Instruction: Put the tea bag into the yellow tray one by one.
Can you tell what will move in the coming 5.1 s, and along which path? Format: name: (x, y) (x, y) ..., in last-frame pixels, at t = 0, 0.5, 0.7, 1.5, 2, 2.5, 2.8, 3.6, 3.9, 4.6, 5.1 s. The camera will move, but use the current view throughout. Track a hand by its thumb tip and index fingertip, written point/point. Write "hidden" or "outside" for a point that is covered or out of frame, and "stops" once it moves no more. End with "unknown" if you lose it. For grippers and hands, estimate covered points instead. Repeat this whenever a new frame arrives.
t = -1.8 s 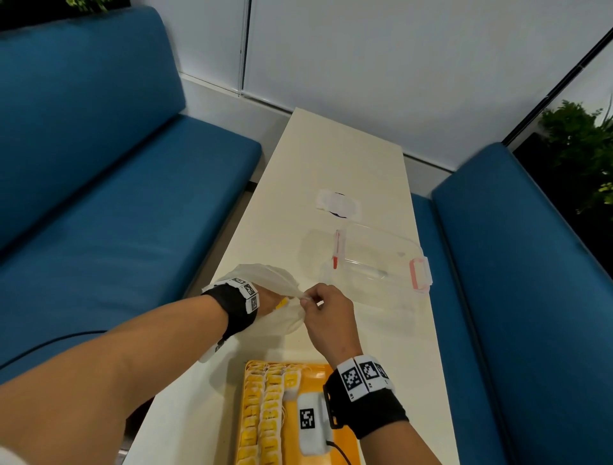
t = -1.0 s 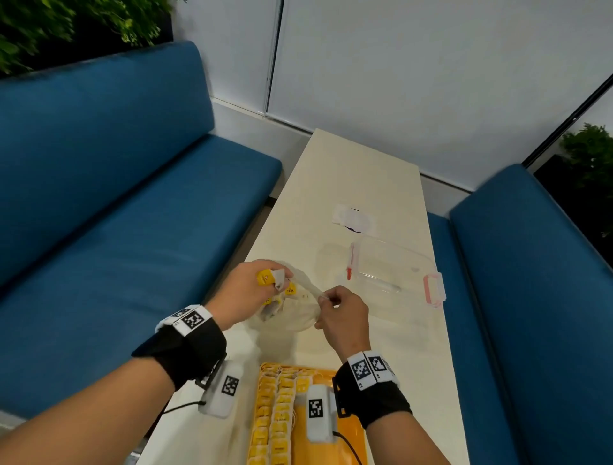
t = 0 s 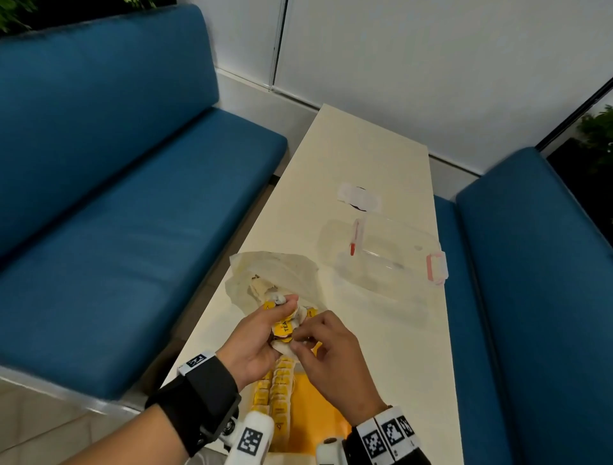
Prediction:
bunch of yellow-tagged tea bags: (284, 320) (281, 314) (281, 316) (280, 314) (270, 314) (243, 337) (246, 349) (244, 357) (238, 353) (232, 358) (260, 351)
tea bag with yellow tag: hidden (283, 340) (283, 345) (287, 351) (292, 351) (307, 369) (307, 379) (300, 374) (299, 372) stops
tea bag with yellow tag: hidden hidden hidden hidden (284, 363) (284, 363) (284, 363) (284, 363) (284, 363) (281, 357) (291, 348)
left hand: (297, 301)/(300, 296) (288, 293)/(293, 287) (288, 294)/(292, 288) (288, 298)/(290, 289) (278, 299)/(282, 290) (252, 325)/(258, 315) (256, 336)/(262, 326) (254, 345)/(260, 335) (246, 339)/(253, 330) (241, 341)/(247, 334) (281, 359)/(284, 331)
right hand: (292, 344)/(291, 340) (291, 340)/(290, 344) (291, 331)/(294, 345) (287, 350)/(292, 345) (299, 347)/(299, 345) (320, 362)/(324, 361) (314, 379)/(314, 374) (306, 366)/(310, 363) (306, 356)/(307, 359) (289, 353)/(288, 360) (302, 350)/(295, 347)

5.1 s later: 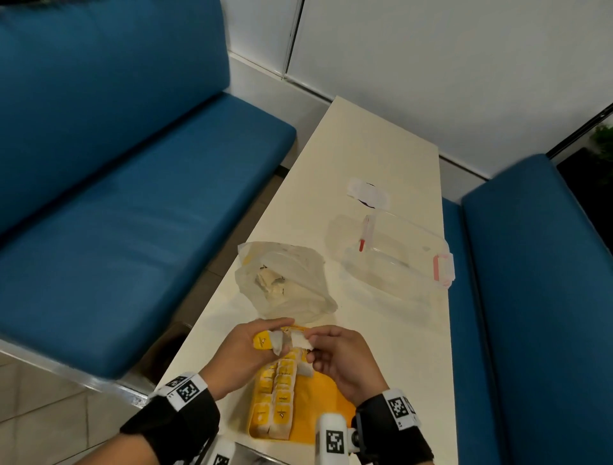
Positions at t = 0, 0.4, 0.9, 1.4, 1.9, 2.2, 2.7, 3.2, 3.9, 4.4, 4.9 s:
bunch of yellow-tagged tea bags: (269, 340) (276, 344) (260, 342) (268, 342) (268, 342) (268, 342) (273, 341) (275, 345) (286, 340) (284, 336) (272, 329)
tea bag with yellow tag: (300, 339) (298, 344) (316, 357) (309, 374) (306, 371) (306, 369) stops
tea bag with yellow tag: hidden hidden hidden hidden hidden hidden (304, 336) (302, 335) (308, 341) (307, 337) (323, 348)
left hand: (290, 349)/(294, 322) (298, 350)/(297, 338) (280, 332)/(285, 324) (286, 334)/(289, 327) (286, 334)/(289, 327) (286, 333)/(289, 328) (284, 324)/(291, 319) (285, 329)/(293, 325) (306, 349)/(309, 332) (305, 344)/(304, 343) (291, 333)/(294, 328)
right hand: (311, 342)/(304, 339) (304, 345)/(303, 337) (326, 359)/(326, 357) (318, 376)/(317, 372) (316, 363)/(314, 363) (316, 361)/(313, 359) (302, 346)/(307, 330) (305, 335)/(309, 333) (310, 338)/(315, 339) (314, 335)/(315, 336) (329, 349)/(330, 352)

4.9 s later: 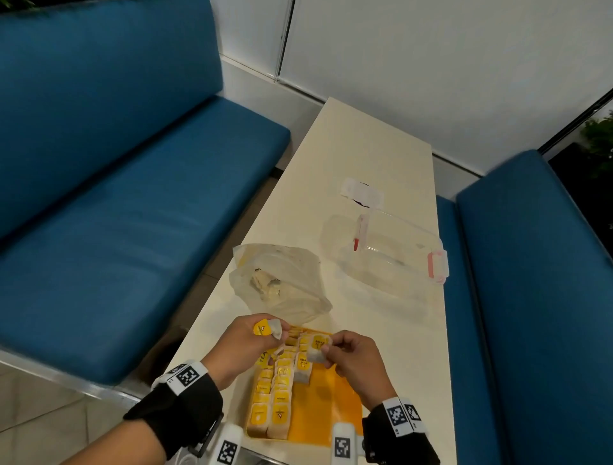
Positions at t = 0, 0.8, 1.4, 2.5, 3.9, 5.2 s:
bunch of yellow-tagged tea bags: (267, 330) (268, 339) (268, 339) (270, 338) (277, 350) (280, 341)
tea bag with yellow tag: (319, 347) (305, 382) stops
left hand: (286, 333)/(289, 329) (287, 342)/(289, 338) (287, 343)/(288, 340) (288, 346)/(289, 342) (299, 372)/(305, 343) (299, 352)/(304, 344)
right hand: (324, 348)/(325, 351) (310, 382)/(312, 382) (304, 373)/(309, 373) (306, 372)/(310, 371) (299, 354)/(297, 341) (309, 345)/(314, 345)

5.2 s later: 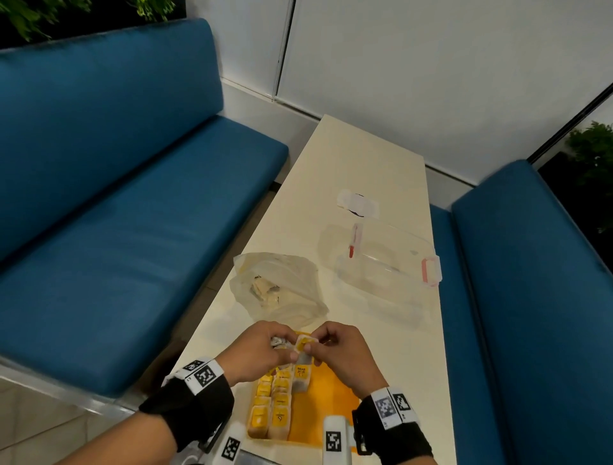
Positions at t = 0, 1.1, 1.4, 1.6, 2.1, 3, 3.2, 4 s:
bunch of yellow-tagged tea bags: (279, 343) (266, 352) (266, 353) (266, 352) (275, 351) stops
tea bag with yellow tag: (305, 345) (301, 387) (300, 383) stops
tea bag with yellow tag: hidden hidden hidden hidden (285, 338) (293, 339) (303, 336) (306, 331)
left hand: (298, 354)/(302, 346) (284, 356)/(284, 349) (284, 356)/(285, 349) (285, 355)/(285, 350) (287, 316)/(299, 331) (293, 326)/(308, 332) (298, 329)/(308, 334) (293, 337)/(296, 328)
right hand: (307, 346)/(311, 346) (302, 389)/(305, 388) (303, 383)/(307, 381) (303, 382)/(308, 377) (287, 352)/(287, 346) (297, 339)/(299, 335) (302, 339)/(302, 323) (314, 330)/(322, 329)

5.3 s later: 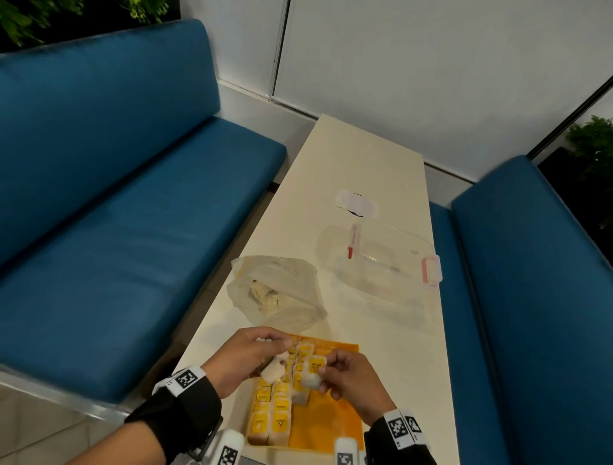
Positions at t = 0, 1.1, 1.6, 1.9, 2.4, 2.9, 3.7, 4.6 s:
tea bag with yellow tag: (313, 370) (299, 398) (300, 397) (300, 397) (300, 397) (300, 397) hidden hidden
tea bag with yellow tag: hidden (276, 381) (291, 365) (294, 366) (301, 360) (309, 366) (300, 405) (302, 404)
left hand: (291, 342)/(294, 341) (277, 344)/(286, 350) (287, 361)/(294, 345) (286, 369)/(296, 355) (298, 372)/(294, 369) (295, 360)/(298, 358) (285, 358)/(293, 359) (293, 376)/(304, 350)
right hand: (319, 370)/(324, 370) (302, 388)/(309, 388) (294, 376)/(292, 359) (302, 363)/(303, 358) (303, 362)/(304, 348) (313, 365)/(318, 366) (302, 400)/(305, 396) (302, 368)/(303, 360)

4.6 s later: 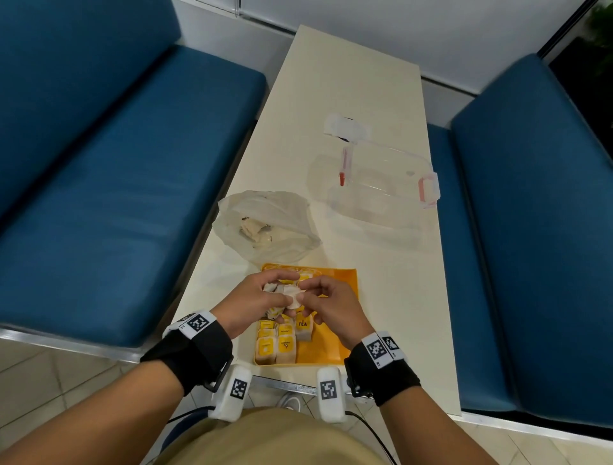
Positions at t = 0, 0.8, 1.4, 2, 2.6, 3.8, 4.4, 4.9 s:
bunch of yellow-tagged tea bags: (275, 298) (271, 286) (276, 285) (269, 284) (269, 286) (272, 295) (267, 300) (274, 288)
tea bag with yellow tag: (293, 296) (305, 288) (304, 283) (312, 318) (303, 331) stops
tea bag with yellow tag: hidden hidden hidden hidden hidden (284, 283) (293, 288) (301, 283)
left hand: (291, 302)/(300, 278) (296, 295)/(298, 283) (299, 290)/(297, 291) (290, 283)/(291, 283) (288, 281)/(290, 285) (280, 261)/(298, 276) (274, 270)/(289, 280) (300, 299)/(298, 283)
right hand: (300, 294)/(300, 287) (318, 285)/(314, 285) (311, 283)/(313, 282) (316, 314)/(320, 311) (306, 332)/(309, 326) (289, 296)/(286, 282) (310, 285)/(308, 284) (316, 287)/(312, 273)

